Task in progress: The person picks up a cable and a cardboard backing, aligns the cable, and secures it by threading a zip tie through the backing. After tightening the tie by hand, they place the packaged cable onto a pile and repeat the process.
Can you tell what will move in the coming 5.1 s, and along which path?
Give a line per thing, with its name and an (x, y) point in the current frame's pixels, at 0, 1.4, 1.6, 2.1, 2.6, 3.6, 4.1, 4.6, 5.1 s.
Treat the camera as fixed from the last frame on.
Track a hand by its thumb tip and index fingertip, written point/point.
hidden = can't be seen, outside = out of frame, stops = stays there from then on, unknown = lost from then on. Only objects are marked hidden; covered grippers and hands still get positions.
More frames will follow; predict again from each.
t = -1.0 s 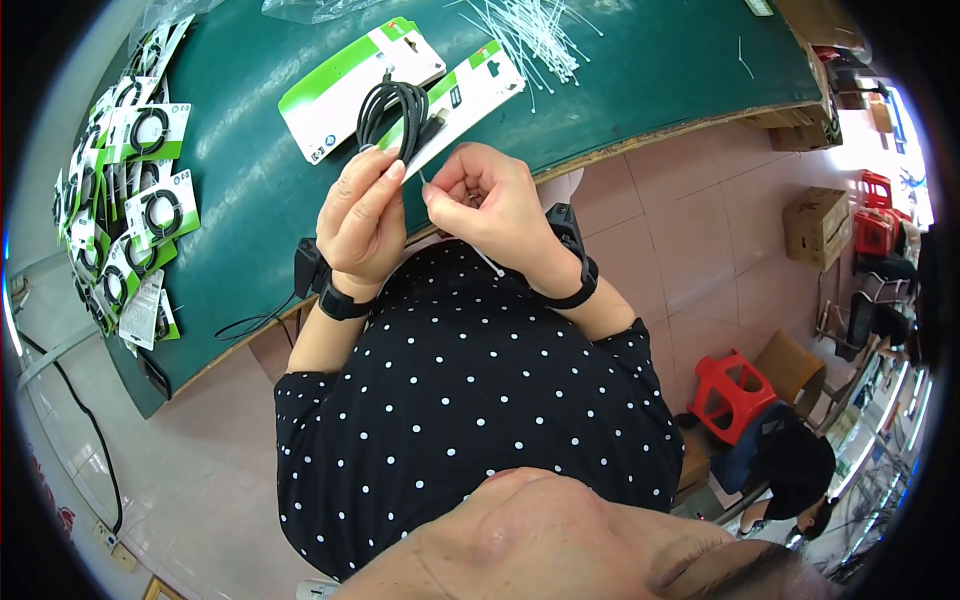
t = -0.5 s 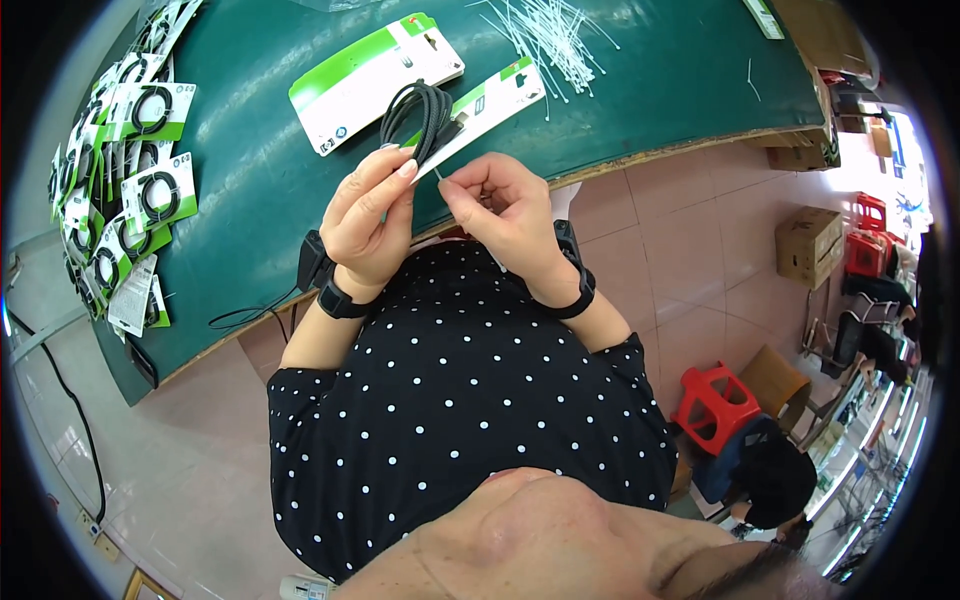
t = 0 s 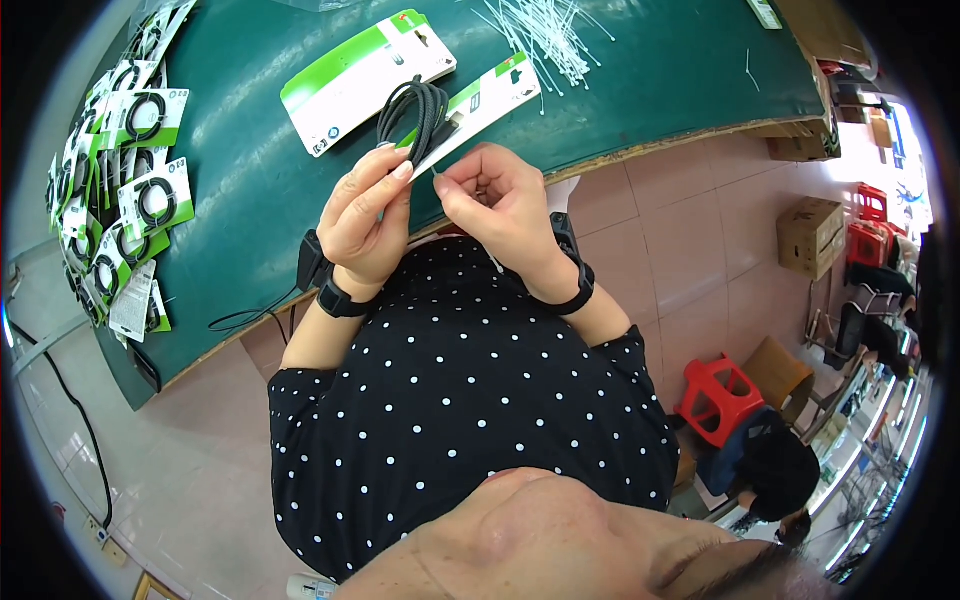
coiled black cable: (413, 122) (411, 122) (409, 122) hidden hidden (438, 143) hidden hidden hidden
green and white cardboard backing: (447, 129) (429, 133) (424, 132) hidden hidden (453, 159) (465, 146) (470, 154) (471, 152)
white zip tie: (462, 217) hidden hidden (456, 216) (454, 215) (447, 213) (426, 195) hidden hidden

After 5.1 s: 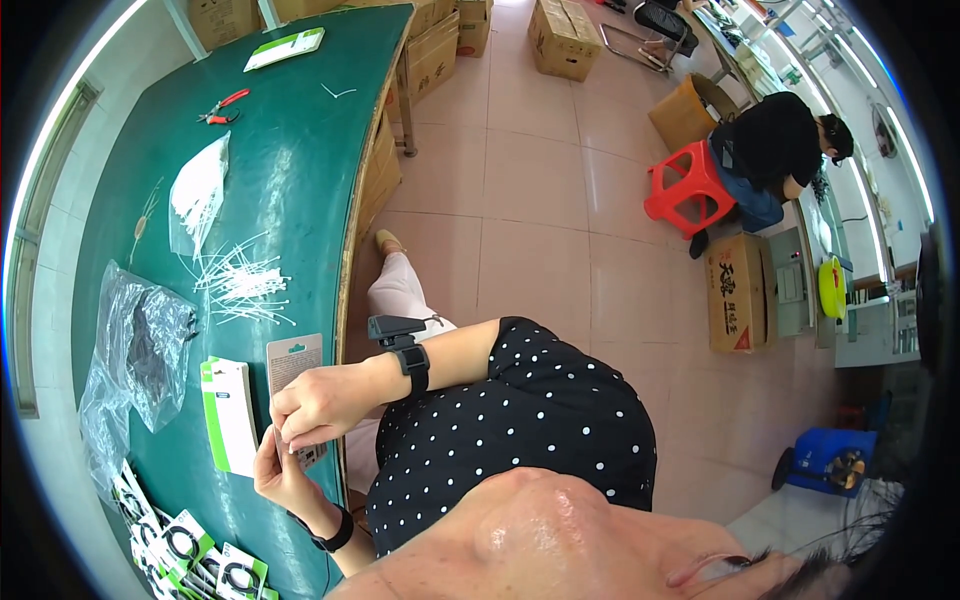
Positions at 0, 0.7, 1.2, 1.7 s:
left hand: (284, 439)/(269, 428) (285, 439)/(270, 428) (296, 437)/(287, 429) (305, 428)/(294, 418)
right hand: (299, 443)/(291, 444) (298, 445)/(301, 436) (301, 441)/(291, 438) (308, 416)/(293, 422)

